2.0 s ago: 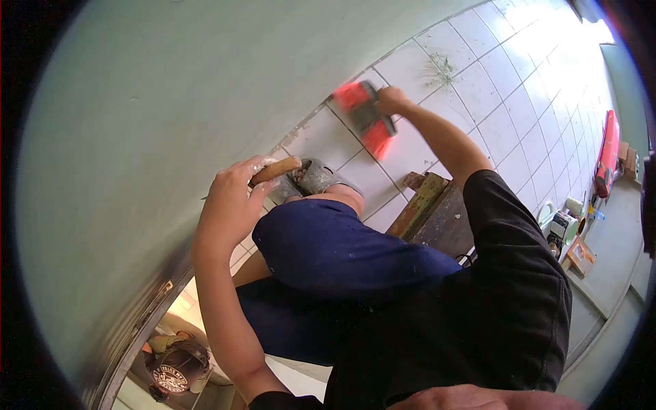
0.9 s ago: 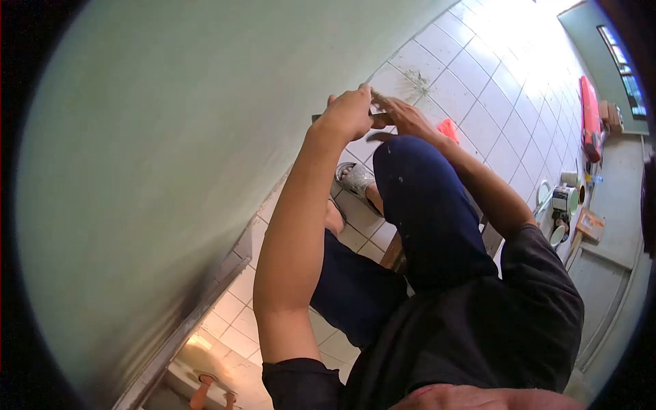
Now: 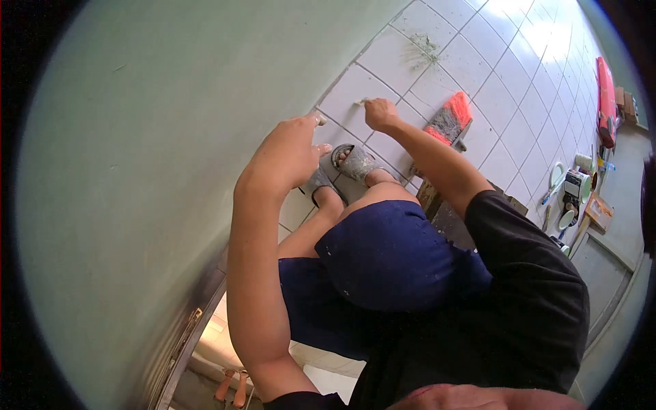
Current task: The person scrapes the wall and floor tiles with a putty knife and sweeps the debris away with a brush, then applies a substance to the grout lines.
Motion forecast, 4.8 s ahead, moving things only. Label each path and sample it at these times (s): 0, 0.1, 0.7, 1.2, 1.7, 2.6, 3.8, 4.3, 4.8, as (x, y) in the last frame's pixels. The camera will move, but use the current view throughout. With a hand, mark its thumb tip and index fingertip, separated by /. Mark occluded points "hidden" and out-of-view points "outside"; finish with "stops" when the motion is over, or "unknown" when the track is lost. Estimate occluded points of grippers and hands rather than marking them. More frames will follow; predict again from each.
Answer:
wooden-handled putty knife: (365, 102) (367, 104) (357, 97) (352, 81) (355, 80) (357, 74) (386, 93) (377, 88) (367, 79)
left hand: (323, 147)/(314, 127) (318, 144)/(310, 124) (307, 152)/(301, 131) (310, 157)/(299, 139) (307, 157)/(298, 139) (313, 154)/(307, 136) (319, 154)/(311, 137) (318, 149)/(309, 133) (319, 157)/(314, 138)
right hand: (370, 111)/(370, 112) (371, 109)/(371, 111) (364, 103)/(363, 104) (359, 91)/(359, 92) (365, 84)/(364, 85) (367, 79)/(368, 80) (395, 97)/(397, 98) (386, 96)/(385, 97) (376, 91)/(376, 91)

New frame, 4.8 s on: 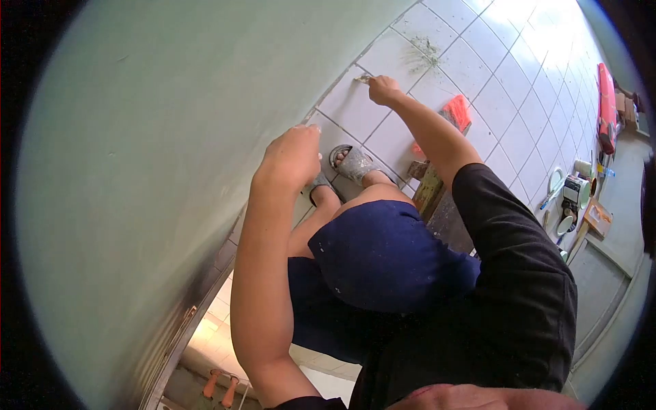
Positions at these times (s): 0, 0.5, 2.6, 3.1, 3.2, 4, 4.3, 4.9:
red and grey broom head: (451, 119) (451, 119) (445, 127) (443, 127) (441, 127) (381, 85) (415, 46) (391, 85)
wooden-handled putty knife: (366, 80) (377, 92) (375, 122) (329, 122) (335, 121) (316, 125) (310, 135) (317, 131)
left hand: (314, 155)/(310, 136) (309, 155)/(306, 137) (365, 136)/(371, 114) (338, 141)/(328, 125) (346, 141)/(333, 126) (333, 142)/(313, 129) (324, 150)/(305, 137) (331, 146)/(313, 132)
right hand: (375, 92)/(375, 93) (386, 98)/(384, 98) (442, 136)/(441, 124) (448, 141)/(455, 146) (447, 143)/(452, 150) (387, 73)/(395, 71) (418, 37)/(427, 39) (402, 74)/(407, 71)

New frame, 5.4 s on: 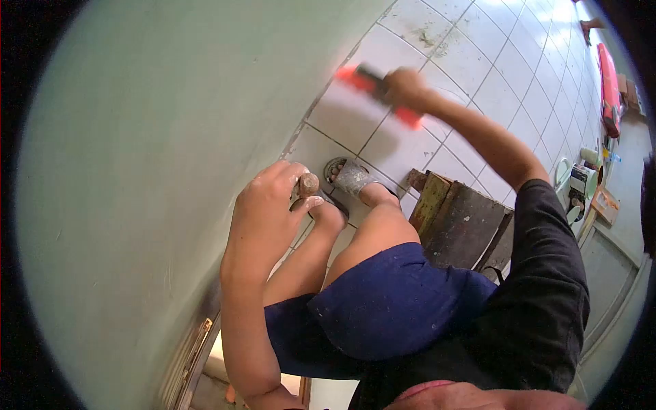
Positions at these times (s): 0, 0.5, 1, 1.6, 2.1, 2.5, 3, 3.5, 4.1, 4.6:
red and grey broom head: (378, 93) (392, 74) (366, 154) (410, 116) (425, 85) (461, 118) (510, 151) (504, 145) (509, 144) (530, 186)
wooden-handled putty knife: (306, 186) (296, 187) (303, 193) (299, 194) (306, 187) (352, 166) (439, 114) (464, 50) (475, 49) (513, 24)
low wooden stool: (458, 222) (458, 222) (458, 222) (458, 222) (458, 222) (458, 222) (458, 222) (473, 216) (487, 219) (487, 221)
left hand: (318, 201)/(302, 182) (310, 200)/(291, 188) (316, 207)/(304, 190) (315, 210)/(301, 193) (323, 207)/(308, 190) (375, 189)/(349, 170) (457, 137)/(438, 114) (474, 63)/(470, 48) (487, 72)/(479, 59) (521, 38)/(511, 28)
right hand: (380, 94)/(395, 93) (404, 53)/(405, 51) (386, 146)/(388, 142) (431, 115)/(437, 110) (442, 76)/(442, 76) (489, 145)/(493, 142) (511, 185)/(514, 183) (512, 177)/(511, 180) (509, 174)/(507, 176) (535, 192)/(535, 195)

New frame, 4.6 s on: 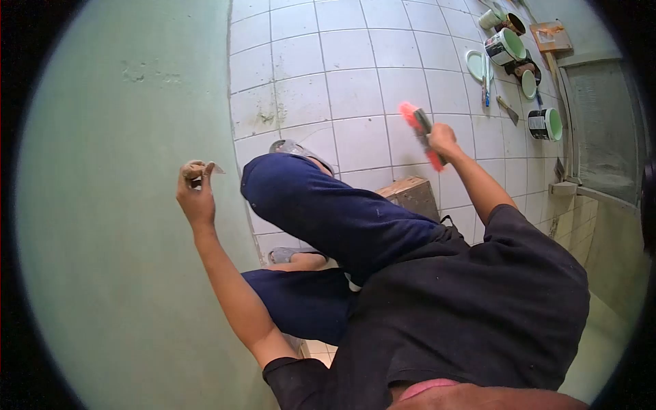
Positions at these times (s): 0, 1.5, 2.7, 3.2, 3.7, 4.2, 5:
red and grey broom head: (422, 135) (370, 135) (260, 141) (251, 84) (259, 114) (274, 149) (346, 111)
wooden-handled putty knife: (198, 171) (184, 144) (187, 154) (200, 159) (213, 160) (211, 164) (227, 157)
left hand: (210, 164)/(202, 171) (198, 142)/(190, 144) (195, 156)/(186, 155) (201, 166)/(195, 164) (209, 168)/(208, 164) (207, 171)/(208, 168) (230, 155)/(229, 149)
right hand: (430, 136)/(435, 135) (367, 130)/(378, 132) (256, 132)/(258, 125) (244, 84)/(244, 76) (256, 101)/(260, 93) (270, 142)/(274, 130) (358, 107)/(376, 109)

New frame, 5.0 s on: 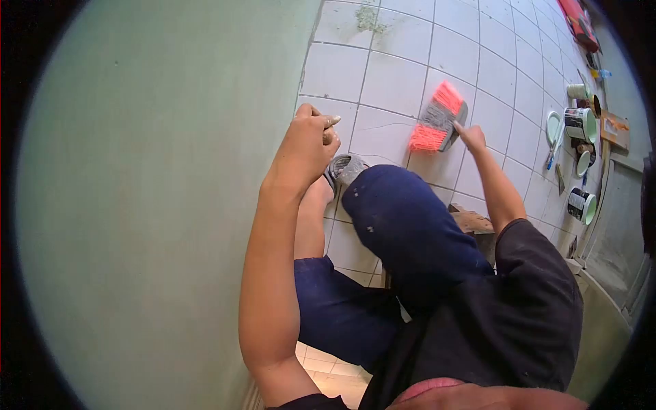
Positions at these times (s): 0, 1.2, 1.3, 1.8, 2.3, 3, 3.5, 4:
wooden-handled putty knife: (328, 133) (364, 127) (363, 120) (357, 131) (338, 127) (326, 129) (309, 118) (327, 105)
left hand: (337, 134)/(334, 122) (317, 146)/(307, 127) (318, 145)/(307, 126) (311, 155)/(301, 135) (301, 158)/(288, 135) (298, 169)/(287, 146) stops
right hand: (455, 122)/(469, 132) (361, 115)/(360, 120) (362, 114)/(360, 119) (357, 122)/(355, 126) (335, 120)/(336, 125) (324, 119)/(325, 127) (304, 112)/(308, 119) (322, 99)/(324, 103)

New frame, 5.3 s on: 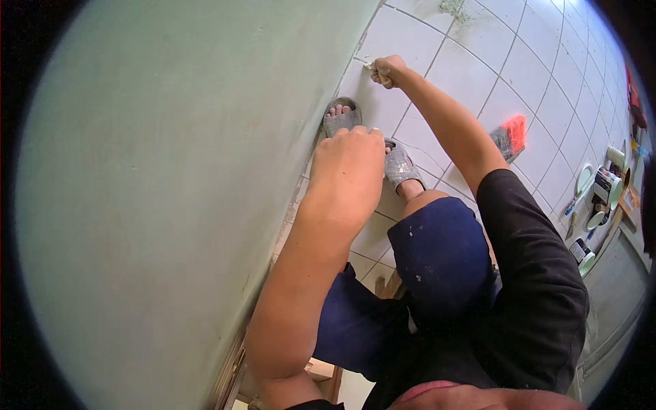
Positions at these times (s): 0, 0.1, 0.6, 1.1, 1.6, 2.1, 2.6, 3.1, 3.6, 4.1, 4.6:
wooden-handled putty knife: (376, 71) (368, 63) (377, 81) (372, 55) (383, 65) (372, 47) (392, 65) (388, 46) (384, 29) (409, 49) (424, 95)
left hand: (373, 167)/(368, 136) (376, 170)/(370, 140) (374, 171)/(368, 144) (371, 173)/(366, 142) (373, 167)/(370, 137) (383, 167)/(380, 135) (383, 156)/(378, 122) (390, 151)/(388, 117) (399, 146)/(397, 109) (413, 147)/(413, 125) (390, 156)/(386, 148)
right hand: (374, 65)/(373, 70) (368, 65)/(369, 69) (367, 71)/(372, 79) (371, 54)/(371, 58) (380, 57)/(378, 63) (369, 40)/(369, 44) (393, 62)/(390, 66) (386, 37)/(384, 40) (382, 29)/(380, 34) (395, 44)/(404, 49) (433, 105)/(431, 106)

